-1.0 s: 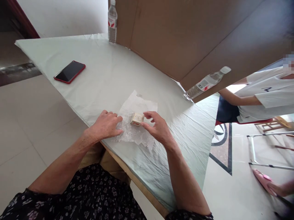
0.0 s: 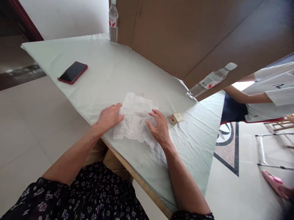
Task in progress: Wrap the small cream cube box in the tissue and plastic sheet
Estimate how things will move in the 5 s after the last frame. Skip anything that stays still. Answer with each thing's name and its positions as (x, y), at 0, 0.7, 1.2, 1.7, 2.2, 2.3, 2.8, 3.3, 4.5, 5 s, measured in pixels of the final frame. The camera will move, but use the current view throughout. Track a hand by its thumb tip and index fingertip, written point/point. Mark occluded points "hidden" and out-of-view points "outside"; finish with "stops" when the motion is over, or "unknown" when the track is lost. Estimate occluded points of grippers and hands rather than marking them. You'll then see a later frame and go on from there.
small cream cube box: (175, 119) (175, 119) (175, 119) (174, 118) (172, 115) (159, 113) (138, 116) stops
white translucent wrapping sheet: (136, 119) (140, 114) (139, 115) (140, 115) (140, 115) (140, 115) (140, 115) (140, 115) (139, 117) (141, 109)
left hand: (122, 114)/(121, 107) (123, 110)/(126, 108) (132, 127)/(134, 114) (130, 127)/(132, 109) (130, 127)/(133, 110) (130, 128)/(133, 109) (130, 128)/(132, 109) (130, 128)/(133, 109) (121, 136)/(128, 128) (134, 120)/(134, 121)
right hand: (147, 120)/(147, 114) (155, 117)/(157, 109) (140, 133)/(144, 116) (171, 119)/(177, 111) (166, 117)/(175, 108) (155, 117)/(161, 106) (139, 122)/(140, 111) (140, 121)/(140, 112) (139, 141)/(139, 135) (147, 121)/(145, 122)

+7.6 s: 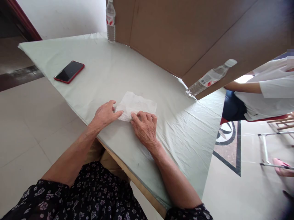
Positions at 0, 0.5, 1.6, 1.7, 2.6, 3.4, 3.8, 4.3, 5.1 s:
white translucent wrapping sheet: (136, 108) (137, 108) (144, 109) (144, 109) (144, 111) (139, 107) stops
left hand: (121, 111)/(115, 103) (125, 113)/(120, 113) (129, 116)/(136, 116) (131, 117)/(136, 119) (135, 118)/(137, 118) (135, 120)/(140, 116) (137, 117)/(136, 114) (137, 117)/(142, 113) (136, 118)/(142, 116)
right hand: (134, 120)/(132, 114) (133, 119)/(131, 115) (139, 123)/(136, 123) (140, 123)/(136, 123) (147, 116)/(156, 107) (142, 116)/(144, 107) (140, 123)/(139, 106) (145, 113)/(142, 104) (139, 104)/(142, 106)

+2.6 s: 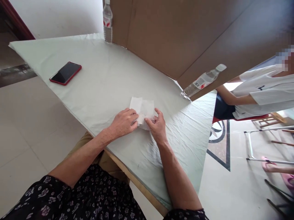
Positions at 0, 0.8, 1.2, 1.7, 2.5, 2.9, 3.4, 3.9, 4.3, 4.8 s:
small cream cube box: (140, 120) hidden hidden hidden (139, 121) (138, 122) (138, 124) (138, 124) (135, 129) (135, 127)
white translucent wrapping sheet: (142, 112) (138, 109) (138, 107) (136, 107) (138, 109) (140, 111) (139, 124) (138, 123) stops
left hand: (134, 120)/(136, 120) (134, 121)/(139, 118) (136, 118)/(135, 116) (136, 119)/(141, 115) (135, 119)/(141, 117) (134, 119)/(136, 115) (133, 119)/(134, 116) (131, 123)/(136, 116) (133, 118)/(129, 123) (136, 126)/(134, 109)
right hand: (145, 118)/(154, 108) (142, 117)/(143, 109) (139, 124)/(138, 108) (144, 115)/(140, 105) (138, 105)/(141, 108) (138, 106)/(138, 106) (140, 123)/(136, 120) (140, 124)/(137, 119) (139, 123)/(137, 118) (139, 125)/(144, 112)

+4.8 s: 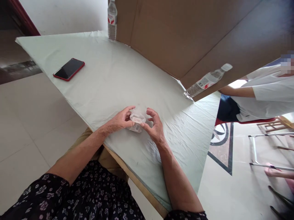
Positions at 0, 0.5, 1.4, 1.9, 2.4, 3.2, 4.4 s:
small cream cube box: (136, 125) (136, 123) (136, 124) (137, 124) (135, 122) (138, 116) (137, 115)
left hand: (136, 124)/(136, 107) (137, 124)/(137, 107) (136, 122)/(137, 108) (136, 121)/(137, 108) (136, 114)/(137, 113) (132, 110)/(131, 103) (135, 117)/(134, 107)
right hand: (140, 123)/(145, 110) (137, 125)/(141, 116) (139, 123)/(144, 109) (142, 111)/(144, 105) (140, 118)/(137, 116) (135, 122)/(142, 106) (143, 120)/(142, 117)

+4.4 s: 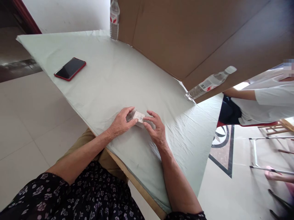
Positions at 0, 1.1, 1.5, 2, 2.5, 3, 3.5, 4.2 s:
small cream cube box: (139, 117) (139, 121) (136, 126) (136, 123) (136, 123) (136, 123) (136, 123) (152, 113)
white translucent wrapping sheet: (139, 117) (141, 117) (139, 116) (139, 115) (142, 112) (140, 109) (140, 114) (136, 119)
left hand: (136, 119)/(135, 108) (137, 123)/(137, 106) (138, 116)/(139, 112) (129, 108)/(138, 109) (129, 114)/(130, 114) (117, 108)/(118, 102) (129, 111)/(129, 102) (130, 130)/(131, 120)
right hand: (144, 122)/(143, 118) (151, 99)/(149, 101) (155, 88)/(153, 89) (143, 111)/(144, 115) (151, 109)/(150, 112) (162, 109)/(164, 106) (144, 130)/(141, 129) (149, 118)/(151, 110)

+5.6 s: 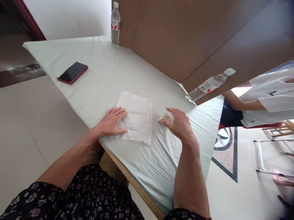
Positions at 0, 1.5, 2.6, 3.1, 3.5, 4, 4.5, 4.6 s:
small cream cube box: (166, 119) (136, 115) (137, 115) (134, 116) (133, 115) (129, 115) stops
white translucent wrapping sheet: (134, 118) (134, 118) (136, 106) (134, 107) stops
left hand: (126, 130)/(128, 113) (125, 130)/(128, 113) (136, 112)/(130, 115) (132, 111)/(127, 114) (132, 111)/(127, 114) (119, 110)/(119, 107) (119, 113)/(112, 111) (118, 112)/(111, 109)
right hand: (161, 119)/(163, 110) (145, 121)/(144, 116) (141, 111)/(142, 114) (137, 110)/(140, 114) (142, 109)/(141, 109) (132, 119)/(132, 115) stops

